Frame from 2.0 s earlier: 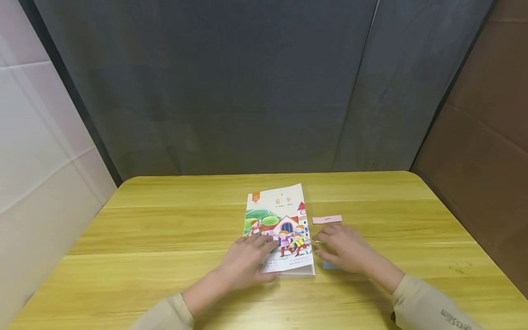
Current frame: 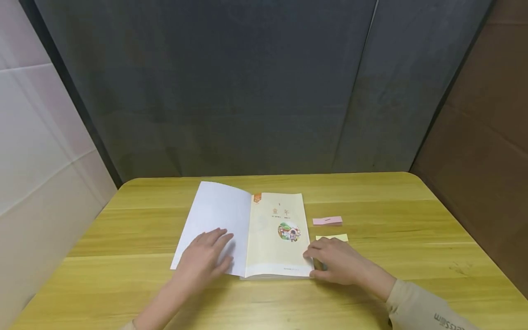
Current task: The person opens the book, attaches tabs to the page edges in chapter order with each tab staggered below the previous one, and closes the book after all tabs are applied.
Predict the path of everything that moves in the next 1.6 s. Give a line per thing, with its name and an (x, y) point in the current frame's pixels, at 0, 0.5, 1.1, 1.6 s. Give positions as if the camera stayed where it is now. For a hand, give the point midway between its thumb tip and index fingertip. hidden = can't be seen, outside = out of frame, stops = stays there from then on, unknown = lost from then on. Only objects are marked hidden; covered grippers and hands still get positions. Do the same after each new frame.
left hand: (221, 245) (247, 260) (252, 261) (248, 258)

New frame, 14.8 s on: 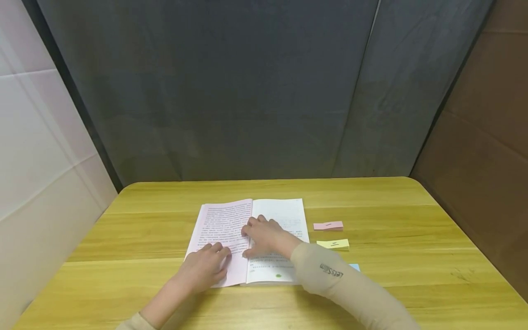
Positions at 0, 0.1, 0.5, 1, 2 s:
right hand: (233, 244) (233, 245) (233, 245) (231, 255) (231, 267)

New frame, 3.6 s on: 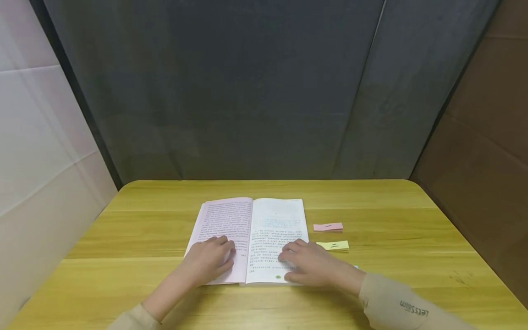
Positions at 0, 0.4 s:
left hand: (221, 253) (245, 246)
right hand: (271, 266) (294, 261)

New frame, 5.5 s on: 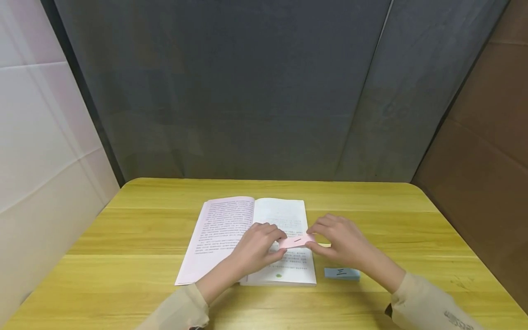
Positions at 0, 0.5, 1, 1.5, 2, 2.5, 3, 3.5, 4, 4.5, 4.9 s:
pink sticky tab pad: (297, 241) (294, 246) (294, 248) (294, 251) (293, 253) (292, 255) (289, 254) (292, 252) (299, 243) (310, 232) (317, 225)
single pink sticky tab: hidden hidden hidden hidden hidden hidden hidden hidden (312, 240) (324, 233) (331, 231)
left hand: (274, 244) (271, 249) (273, 251) (274, 253) (275, 255) (276, 255) (275, 254) (274, 253) (276, 245) (287, 233) (292, 227)
right hand: (296, 240) (295, 243) (296, 247) (294, 246) (292, 248) (288, 250) (286, 252) (288, 248) (308, 236) (325, 230) (333, 229)

